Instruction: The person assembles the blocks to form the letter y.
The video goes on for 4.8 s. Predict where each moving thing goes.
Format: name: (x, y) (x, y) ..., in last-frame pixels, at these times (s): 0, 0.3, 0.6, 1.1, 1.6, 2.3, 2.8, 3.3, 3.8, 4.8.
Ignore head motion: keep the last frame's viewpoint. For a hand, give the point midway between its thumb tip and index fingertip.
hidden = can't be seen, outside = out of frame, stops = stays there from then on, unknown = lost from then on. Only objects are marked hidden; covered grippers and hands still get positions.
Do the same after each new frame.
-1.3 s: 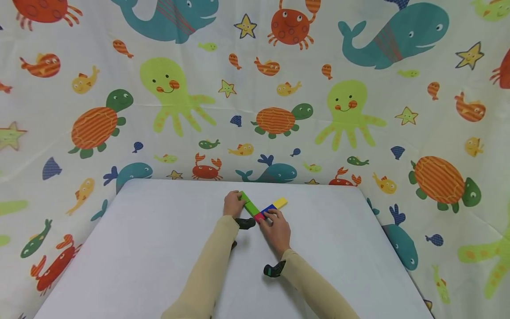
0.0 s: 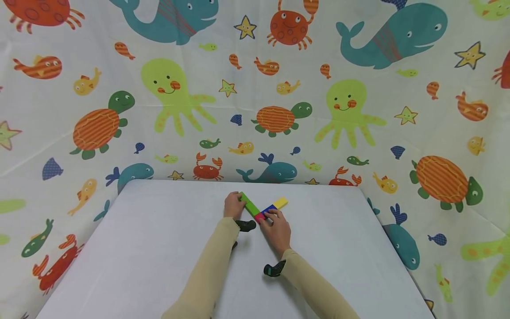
dark brown rectangular block: (235, 245) (235, 245) (235, 245) (235, 245) (235, 245) (232, 246) (234, 249) (237, 240) (241, 232) (246, 228)
left hand: (240, 199) (239, 198) (235, 198) (227, 224) (222, 251) (231, 244) (232, 251) (234, 241) (238, 233) (242, 230)

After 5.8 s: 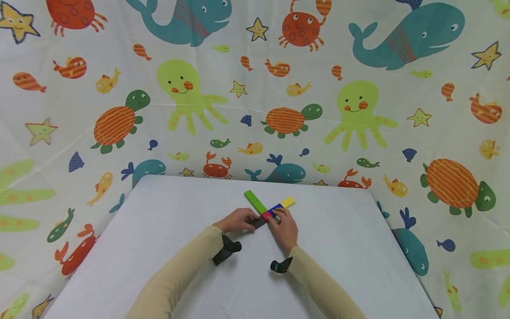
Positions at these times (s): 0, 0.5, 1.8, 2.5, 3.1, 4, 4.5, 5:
left hand: (253, 226) (253, 225) (253, 225) (252, 224) (230, 240) (220, 255) (223, 255) (224, 253)

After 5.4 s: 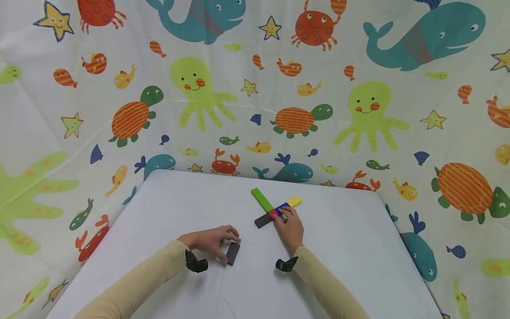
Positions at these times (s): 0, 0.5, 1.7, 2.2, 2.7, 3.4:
dark brown rectangular block: (233, 253) (237, 246) (246, 229) stops
left hand: (229, 254) (234, 248) (243, 234) stops

